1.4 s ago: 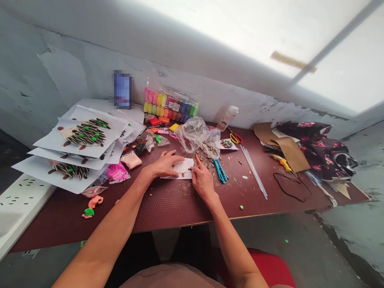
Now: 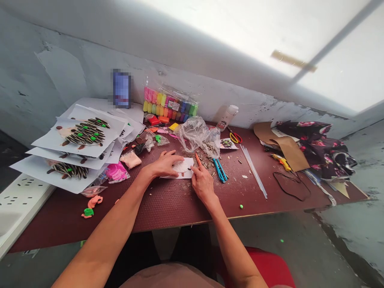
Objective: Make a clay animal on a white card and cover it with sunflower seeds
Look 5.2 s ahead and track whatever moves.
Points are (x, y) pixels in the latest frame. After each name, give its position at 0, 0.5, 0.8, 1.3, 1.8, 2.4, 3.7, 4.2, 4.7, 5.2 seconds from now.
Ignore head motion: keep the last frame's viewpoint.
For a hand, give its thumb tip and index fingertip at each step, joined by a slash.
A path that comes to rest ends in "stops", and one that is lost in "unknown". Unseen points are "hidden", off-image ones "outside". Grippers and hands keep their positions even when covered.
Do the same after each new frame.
left hand: (178, 175)/(184, 161) (178, 175)/(184, 162) (178, 175)/(184, 162) (177, 175)/(183, 162) (178, 175)/(184, 163) (178, 175)/(183, 163) (163, 143)/(166, 143) (167, 149)/(169, 150) stops
right hand: (194, 173)/(189, 167) (194, 173)/(187, 167) (193, 174)/(186, 171) (194, 175)/(188, 172) (192, 174)/(185, 171) (194, 175)/(188, 171) (195, 145)/(191, 146) (198, 161)/(197, 163) (196, 166)/(195, 163) (197, 165)/(194, 163)

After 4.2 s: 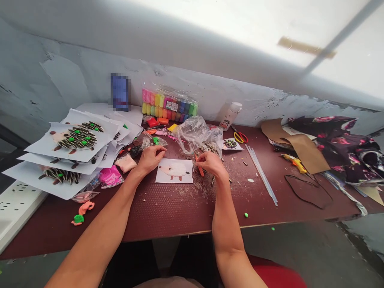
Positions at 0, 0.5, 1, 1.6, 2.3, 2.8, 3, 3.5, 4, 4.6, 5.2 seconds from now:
striped sunflower seed: hidden hidden hidden hidden hidden (174, 154) (175, 156) (172, 164) stops
left hand: (164, 152)/(167, 152) (164, 153)/(167, 153) (164, 152)/(168, 152) (182, 161)/(179, 159) (173, 153)/(172, 151) (176, 156)/(174, 156) (168, 153)/(170, 152) (165, 159)/(169, 159) stops
right hand: (198, 164)/(196, 166) (195, 169)/(195, 166) (197, 169)/(194, 166) (177, 156)/(179, 157) (200, 147)/(199, 147) (174, 155)/(171, 155) (178, 157)/(175, 157) (175, 162)/(172, 163) stops

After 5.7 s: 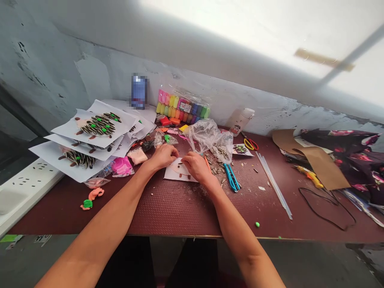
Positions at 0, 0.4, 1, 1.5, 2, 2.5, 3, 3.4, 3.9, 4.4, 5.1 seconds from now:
striped sunflower seed: hidden hidden (195, 157) (187, 158) (182, 161) stops
right hand: (182, 160)/(180, 164) (201, 156)/(199, 158) (198, 157)/(196, 157) (190, 158)/(187, 158) (186, 160)/(181, 161) (185, 160)/(180, 161) (186, 161)/(180, 162) (185, 161)/(180, 162) (193, 156)/(188, 156) (186, 161)/(181, 160) (184, 160)/(179, 162)

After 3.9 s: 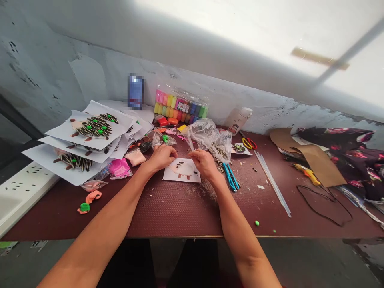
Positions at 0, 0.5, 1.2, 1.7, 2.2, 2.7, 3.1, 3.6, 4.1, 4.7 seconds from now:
right hand: (192, 156)/(186, 156) (185, 161)/(180, 161) (183, 161)/(178, 162) (184, 161)/(179, 162) stops

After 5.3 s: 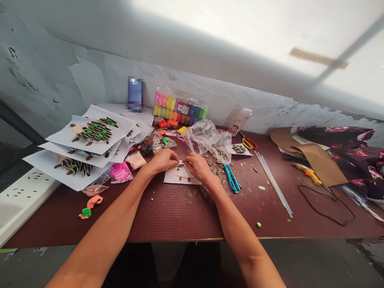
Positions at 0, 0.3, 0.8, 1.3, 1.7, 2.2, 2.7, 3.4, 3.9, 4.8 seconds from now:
striped sunflower seed: hidden hidden hidden hidden (191, 154) (186, 157) (186, 160) (184, 163) stops
left hand: (176, 163)/(178, 164) (174, 158)/(178, 158) (170, 159)/(175, 161) (171, 159)/(175, 161) (179, 155)/(183, 155) (186, 159)/(185, 159) (181, 158)/(184, 159) (173, 161)/(183, 162) stops
right hand: (184, 162)/(181, 163) (199, 157)/(196, 158) (212, 162)/(208, 163) (209, 158)/(207, 160) (193, 156)/(189, 153) (186, 157)/(185, 158) (189, 161)/(187, 162) (187, 163)/(184, 164) stops

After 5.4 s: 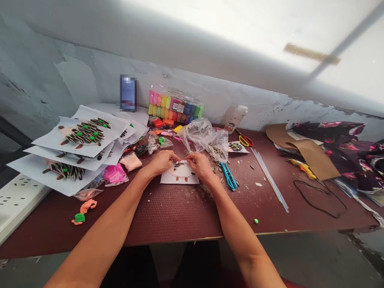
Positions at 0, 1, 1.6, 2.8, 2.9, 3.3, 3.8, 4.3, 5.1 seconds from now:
striped sunflower seed: hidden hidden (200, 154) (185, 160) (183, 160) (179, 165) stops
left hand: (169, 162)/(180, 161) (169, 162)/(179, 162) (168, 157)/(178, 156) (168, 156)/(175, 156) (168, 156)/(175, 156) (168, 156)/(175, 156) (168, 158)/(174, 157) stops
right hand: (188, 160)/(184, 160) (206, 155)/(203, 155) (202, 156)/(198, 155) (186, 161)/(185, 162) (185, 162)/(183, 163) (182, 165)/(179, 167) stops

